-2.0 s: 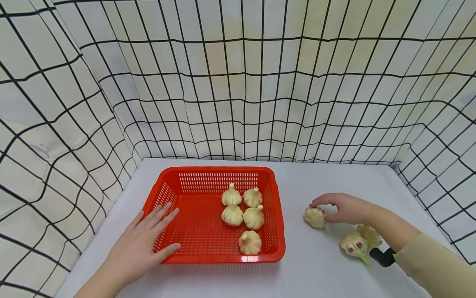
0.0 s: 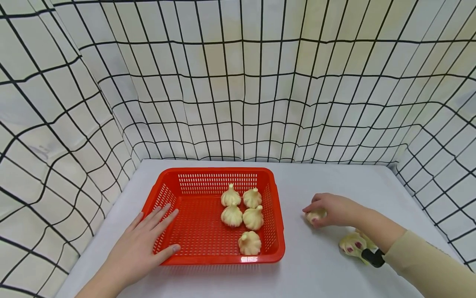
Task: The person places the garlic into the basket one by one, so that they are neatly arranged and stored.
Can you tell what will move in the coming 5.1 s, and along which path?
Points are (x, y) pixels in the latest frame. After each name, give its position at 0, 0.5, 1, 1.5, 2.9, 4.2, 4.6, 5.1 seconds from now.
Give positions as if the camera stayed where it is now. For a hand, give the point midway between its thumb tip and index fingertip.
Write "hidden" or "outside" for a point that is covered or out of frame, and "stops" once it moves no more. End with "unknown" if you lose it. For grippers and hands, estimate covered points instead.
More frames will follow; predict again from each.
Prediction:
garlic bulb: (315, 217) (313, 219) (314, 219) (314, 219) (301, 192) (238, 215) (227, 228) (225, 235)
right hand: (298, 218) (297, 222) (304, 214) (308, 209) (296, 181) (227, 203) (218, 218) (214, 225)

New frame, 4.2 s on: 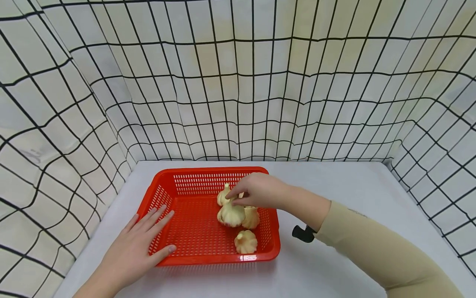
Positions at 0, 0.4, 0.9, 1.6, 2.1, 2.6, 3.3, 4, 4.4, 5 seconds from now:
garlic bulb: (233, 214) (223, 227) (221, 235) (228, 239) stops
right hand: (222, 203) (213, 217) (210, 225) (217, 230) (217, 231) (220, 218) (253, 197) (299, 203) (324, 209) (346, 221)

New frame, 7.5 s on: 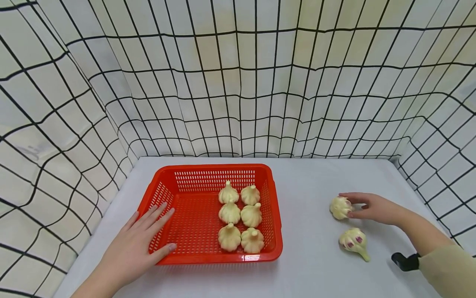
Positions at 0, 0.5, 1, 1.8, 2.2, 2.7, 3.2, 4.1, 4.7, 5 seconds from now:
garlic bulb: (341, 208) (339, 206) (335, 207) (326, 210) (327, 210) (327, 211) (326, 211) (318, 190) (283, 175) (264, 172)
right hand: (333, 205) (327, 204) (320, 208) (312, 211) (319, 204) (326, 200) (324, 200) (316, 180) (281, 164) (260, 161)

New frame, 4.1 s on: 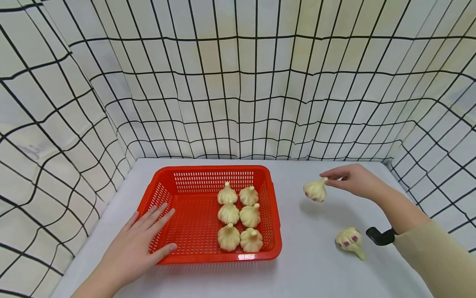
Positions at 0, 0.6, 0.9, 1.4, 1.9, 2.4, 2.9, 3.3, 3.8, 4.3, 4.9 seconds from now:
garlic bulb: (315, 190) (282, 176) (263, 173) (232, 175) (211, 184) (204, 190) (206, 196) (208, 199) stops
right hand: (313, 181) (279, 166) (259, 162) (225, 163) (202, 174) (194, 179) (195, 187) (198, 189) (196, 190) (199, 187) (208, 174)

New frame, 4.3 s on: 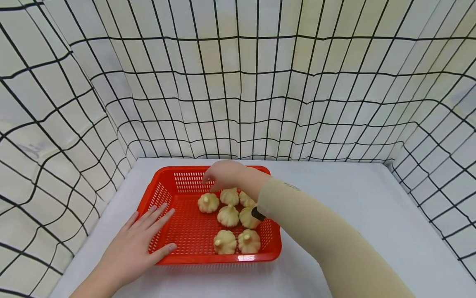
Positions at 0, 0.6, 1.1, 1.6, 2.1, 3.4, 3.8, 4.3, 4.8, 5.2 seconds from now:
garlic bulb with purple spots: (348, 245) (348, 245) (348, 245) (348, 245) (348, 245) (348, 245) (350, 242) (348, 240) (348, 236) (343, 232)
right hand: (199, 187) (208, 174) (232, 168) (255, 175) (279, 187) (331, 227) (336, 236) (334, 237) (332, 233) (326, 231)

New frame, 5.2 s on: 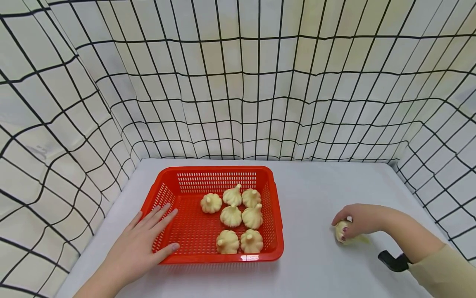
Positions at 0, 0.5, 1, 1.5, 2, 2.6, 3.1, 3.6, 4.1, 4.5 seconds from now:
garlic bulb with purple spots: (344, 232) (334, 227) (325, 218) (325, 217) (325, 217) (325, 217) (324, 212) (319, 198) (297, 181) (268, 177)
right hand: (329, 231) (318, 224) (309, 219) (307, 214) (317, 206) (320, 204) (320, 200) (316, 187) (294, 171) (264, 166)

